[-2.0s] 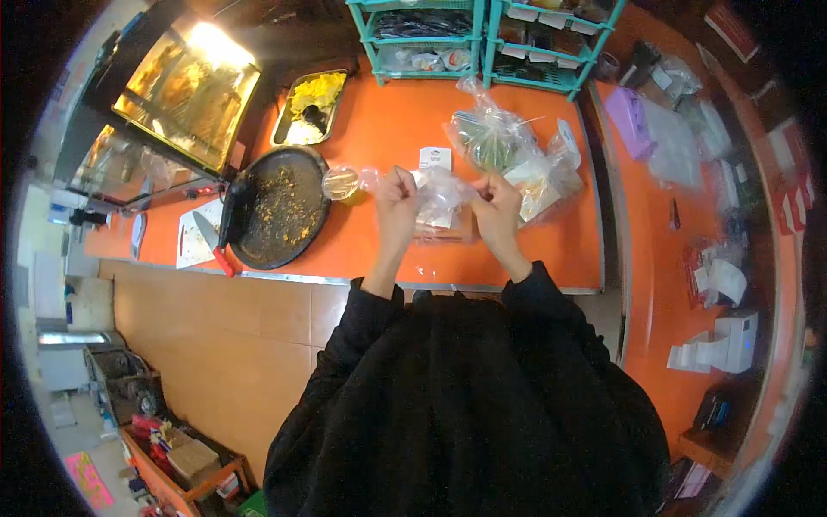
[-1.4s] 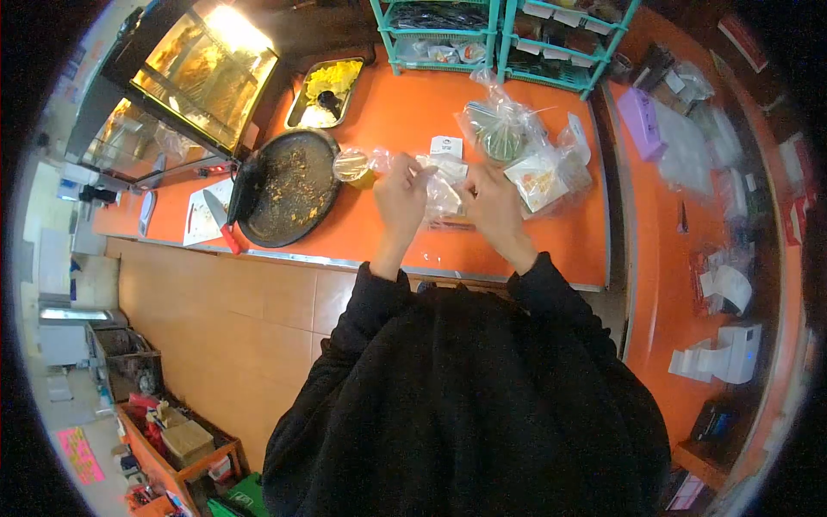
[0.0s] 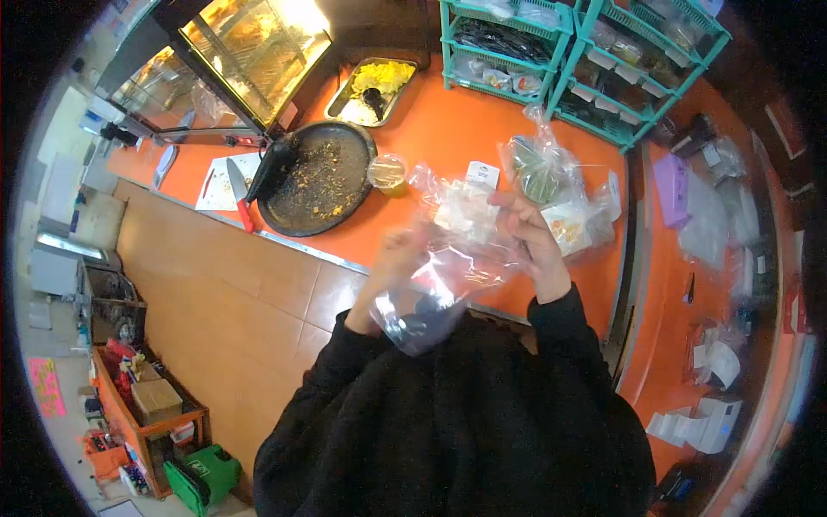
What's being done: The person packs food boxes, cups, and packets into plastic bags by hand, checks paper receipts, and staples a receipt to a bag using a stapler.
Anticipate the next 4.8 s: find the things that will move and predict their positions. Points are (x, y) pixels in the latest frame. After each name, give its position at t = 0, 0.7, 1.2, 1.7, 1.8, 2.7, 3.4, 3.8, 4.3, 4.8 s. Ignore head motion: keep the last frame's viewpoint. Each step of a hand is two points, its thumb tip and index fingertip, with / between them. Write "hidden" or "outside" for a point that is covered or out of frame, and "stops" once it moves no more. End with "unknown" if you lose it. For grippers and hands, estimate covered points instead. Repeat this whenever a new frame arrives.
clear plastic cup bag: (439, 287) (398, 246) (373, 220) (380, 216) (375, 212) (380, 214) (382, 213) (383, 214) (378, 211) (363, 203)
sealed cup of yellow drink: (388, 173) (388, 173) (379, 166) (376, 193) (376, 199) (376, 211) (377, 210) (377, 211) (375, 210) (362, 204)
left hand: (425, 231)/(441, 234) (351, 221)/(365, 235) (366, 248)/(372, 241) (390, 244)/(391, 230) (388, 242)/(383, 224) (382, 216)/(367, 199) (383, 216)/(366, 196) (383, 216)/(367, 198) (371, 212)/(361, 196) (342, 190)/(337, 179)
right hand: (503, 224)/(478, 207) (439, 237)/(433, 249) (383, 185)/(371, 160) (378, 206)/(381, 174) (381, 210)/(383, 177) (402, 219)/(403, 213) (405, 219)/(411, 218) (415, 227)/(410, 220) (400, 209)/(403, 200) (389, 186)/(395, 174)

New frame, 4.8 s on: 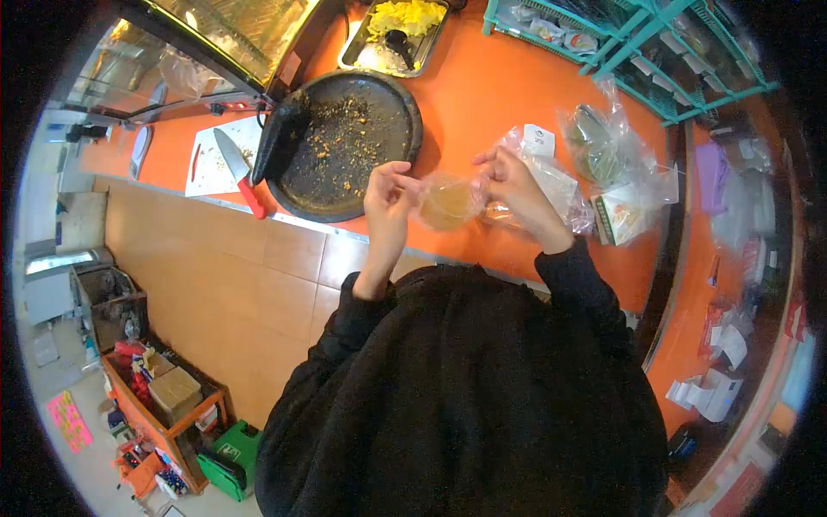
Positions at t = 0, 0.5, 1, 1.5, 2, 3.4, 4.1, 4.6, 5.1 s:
clear plastic cup bag: (447, 202) (455, 190) (435, 193) (453, 192) (451, 195) (458, 174) (456, 190) (459, 187) (462, 186)
sealed cup of yellow drink: (447, 204) (461, 190) (441, 191) (457, 192) (455, 195) (457, 182) stops
left hand: (418, 185)/(406, 169) (423, 220)/(403, 181) (425, 210)/(430, 204) (446, 213)/(438, 209) (448, 225)/(445, 222) (446, 176)/(426, 153) (469, 179)/(473, 147) (468, 151)/(471, 162) (463, 175)/(468, 169)
right hand: (480, 180)/(484, 162) (485, 193)/(487, 177) (433, 205)/(443, 184) (452, 209)/(459, 175) (450, 210)/(458, 172) (510, 174)/(501, 168) (511, 150)/(508, 147) (474, 162)/(474, 156) (475, 143)/(467, 149)

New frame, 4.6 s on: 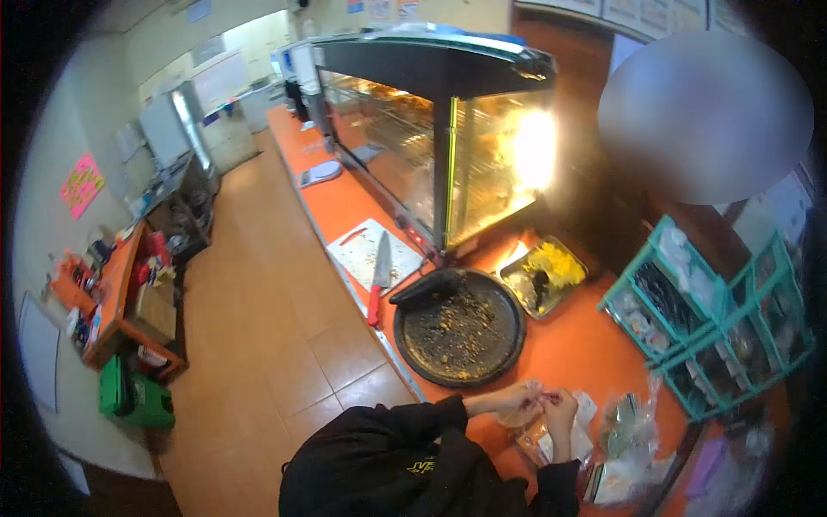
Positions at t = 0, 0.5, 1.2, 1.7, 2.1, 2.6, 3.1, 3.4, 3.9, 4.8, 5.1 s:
clear plastic cup bag: (521, 410) (516, 410) (518, 404) (514, 396) (510, 398) (512, 399) (514, 402) (515, 402) (519, 399) (566, 381) (573, 396)
left hand: (541, 391)/(538, 399) (529, 404)/(534, 402) (533, 391)/(531, 391) (509, 397)/(508, 395) (491, 404)/(488, 402) (508, 396)/(510, 389) (523, 398)/(524, 384) (529, 400)/(529, 377) (539, 402)/(542, 383) (590, 397)/(600, 372) (602, 423)/(615, 403)
right hand: (540, 400)/(543, 397) (551, 389)/(543, 390) (539, 382)/(534, 389) (545, 381)/(539, 386) (538, 382)/(538, 384) (538, 392)/(544, 384) (535, 401)/(545, 394) (537, 396)/(543, 393) (534, 395)/(544, 384) (580, 419)/(585, 415) (605, 418)/(603, 409)

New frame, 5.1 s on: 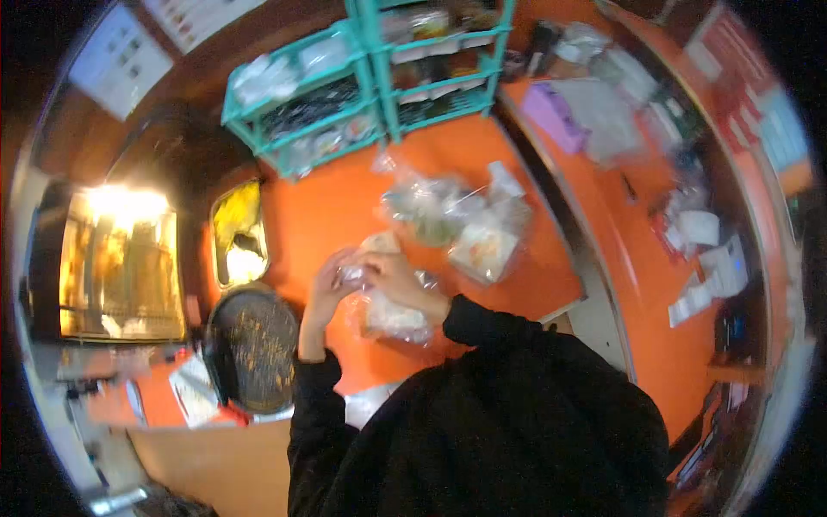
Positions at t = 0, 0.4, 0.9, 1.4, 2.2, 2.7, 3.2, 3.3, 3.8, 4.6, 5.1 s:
plastic bag with food boxes: (397, 310) (410, 295) (414, 283) (406, 297) (396, 294) (386, 298) (379, 298) (378, 298) (373, 298) (374, 300) (384, 299)
thin clear zip tie: hidden hidden hidden hidden (375, 264) (351, 284) (343, 280) (343, 279) (343, 274) (344, 271) (346, 279)
left hand: (362, 285)/(354, 250) (340, 281)/(347, 280) (334, 276)/(347, 271) (345, 284)/(350, 277) (351, 278)/(353, 262) (331, 286)/(322, 273) (330, 282)/(307, 277) (331, 284)/(308, 277) (337, 281)/(333, 273) (342, 277)/(339, 266) (344, 287)/(342, 280)
right hand: (365, 269)/(355, 268) (440, 175)/(440, 172) (510, 51)/(512, 52) (511, 51)/(513, 53) (387, 264)/(390, 260) (357, 284)/(357, 279) (354, 282)/(362, 266) (355, 282)/(364, 265) (352, 277)/(359, 260) (345, 274)/(348, 264) (347, 282)/(360, 267)

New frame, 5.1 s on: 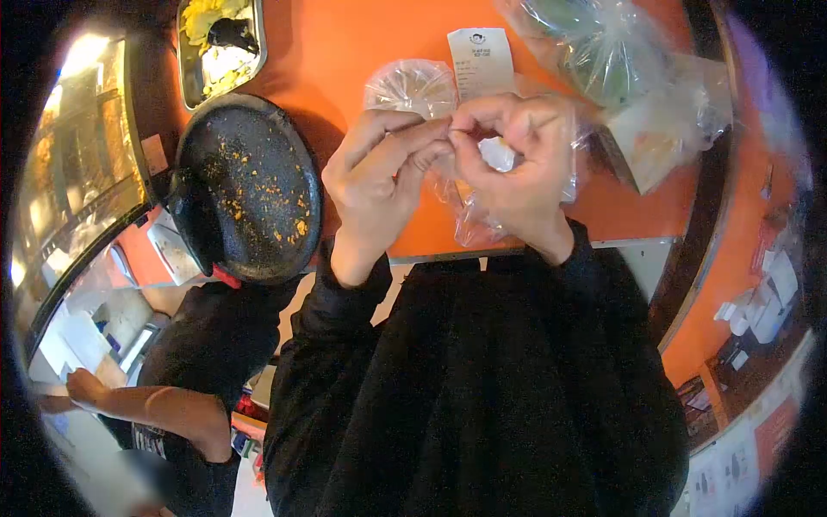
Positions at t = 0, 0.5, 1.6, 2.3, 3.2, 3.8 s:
plastic bag with food boxes: (498, 168) (501, 164) hidden hidden (530, 144) (530, 144)
GrabFood paper receipt: (481, 62) (481, 62) (803, 270) (805, 273) (507, 220) (525, 199)
small metal stapler: (768, 181) (768, 181) (768, 181) (768, 181) (768, 181) (755, 242)
thin clear zip tie: (451, 129) (458, 97) hidden hidden hidden hidden
left hand: (437, 142)/(439, 129) (417, 135)/(412, 126) unknown
right hand: (450, 136)/(500, 118) (481, 46)/(494, 27) unknown

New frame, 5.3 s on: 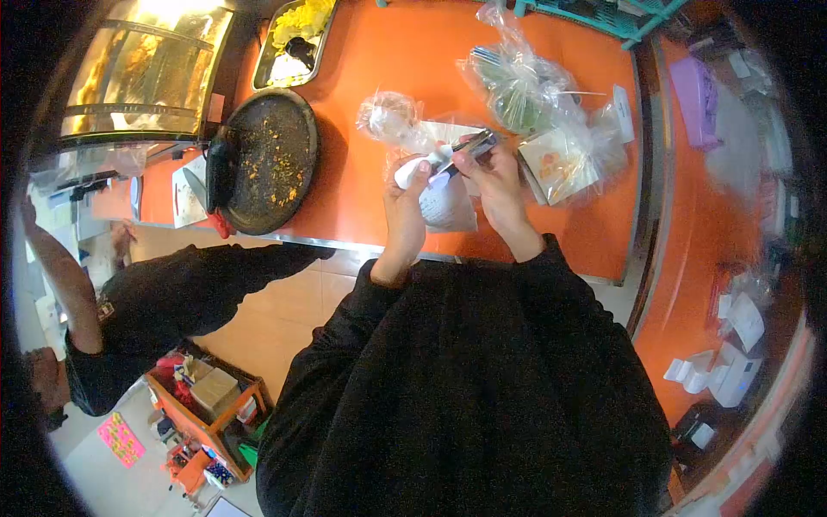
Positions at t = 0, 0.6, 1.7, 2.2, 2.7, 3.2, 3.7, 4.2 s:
clear plastic cup bag: (388, 116) (388, 116) (585, 252) (722, 258) (728, 258) hidden hidden hidden
sealed cup of yellow drink: (389, 116) (389, 116) (580, 248) (722, 256) (728, 257) hidden hidden hidden
plastic bag with food boxes: (446, 155) (439, 153) (620, 319) (697, 329) (715, 375) stops
GrabFood paper receipt: (441, 195) (442, 192) (580, 361) (696, 285) (762, 251) stops
small metal stapler: (465, 151) (457, 152) hidden (713, 386) (629, 434) (629, 434) (629, 434) hidden
left hand: (426, 164)/(430, 161) (445, 185)/(429, 158) (598, 243)/(584, 226) (726, 253)/(729, 249) (739, 250)/(745, 241) (785, 314)/(794, 301) unknown
right hand: (456, 154)/(461, 142) (452, 153)/(459, 138) (651, 364)/(650, 345) (706, 395)/(709, 389) outside/(636, 516) outside outside outside

